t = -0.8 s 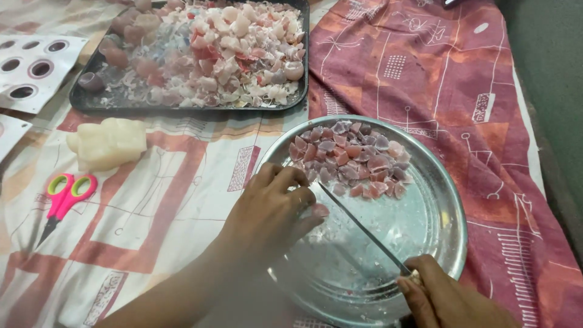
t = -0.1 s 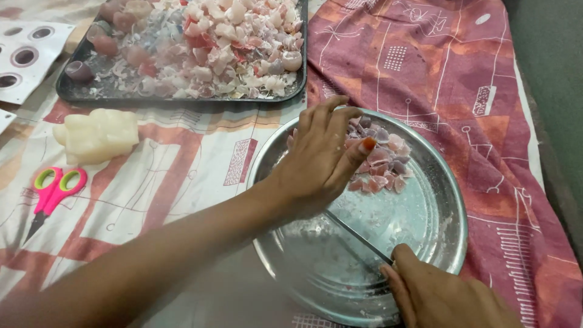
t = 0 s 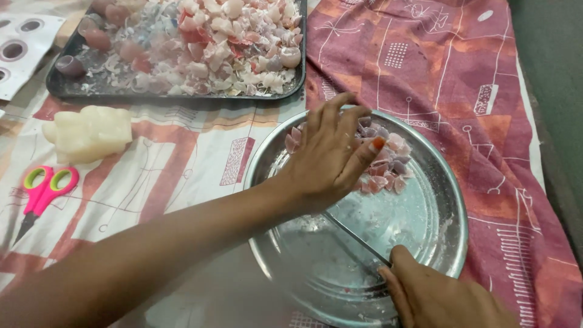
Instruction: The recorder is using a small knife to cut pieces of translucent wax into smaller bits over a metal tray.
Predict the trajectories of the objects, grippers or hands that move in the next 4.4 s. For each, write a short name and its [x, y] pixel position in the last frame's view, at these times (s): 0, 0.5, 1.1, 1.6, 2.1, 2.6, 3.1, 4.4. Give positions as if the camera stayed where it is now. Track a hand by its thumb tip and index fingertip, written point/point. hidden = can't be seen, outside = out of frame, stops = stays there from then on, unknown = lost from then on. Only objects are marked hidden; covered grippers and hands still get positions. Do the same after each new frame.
small knife: [361, 241] [360, 247] [365, 211] [354, 171] [338, 182] [323, 192] [310, 195] [377, 187]
pink wax piece: hidden hidden [327, 197] [359, 179] hidden hidden hidden hidden
left hand: [377, 144]/[364, 112] [379, 156]/[384, 129] [315, 114]/[324, 100] [201, 79]/[227, 85] [202, 88]/[224, 92] [145, 90]/[135, 75] [64, 91]/[57, 86] [308, 220]/[315, 201]
right hand: [389, 279]/[404, 270] [384, 286]/[394, 254] [401, 251]/[420, 248] [394, 185]/[394, 180] [375, 200]/[387, 199] [352, 214]/[364, 206] [337, 219]/[349, 206] [413, 225]/[427, 225]

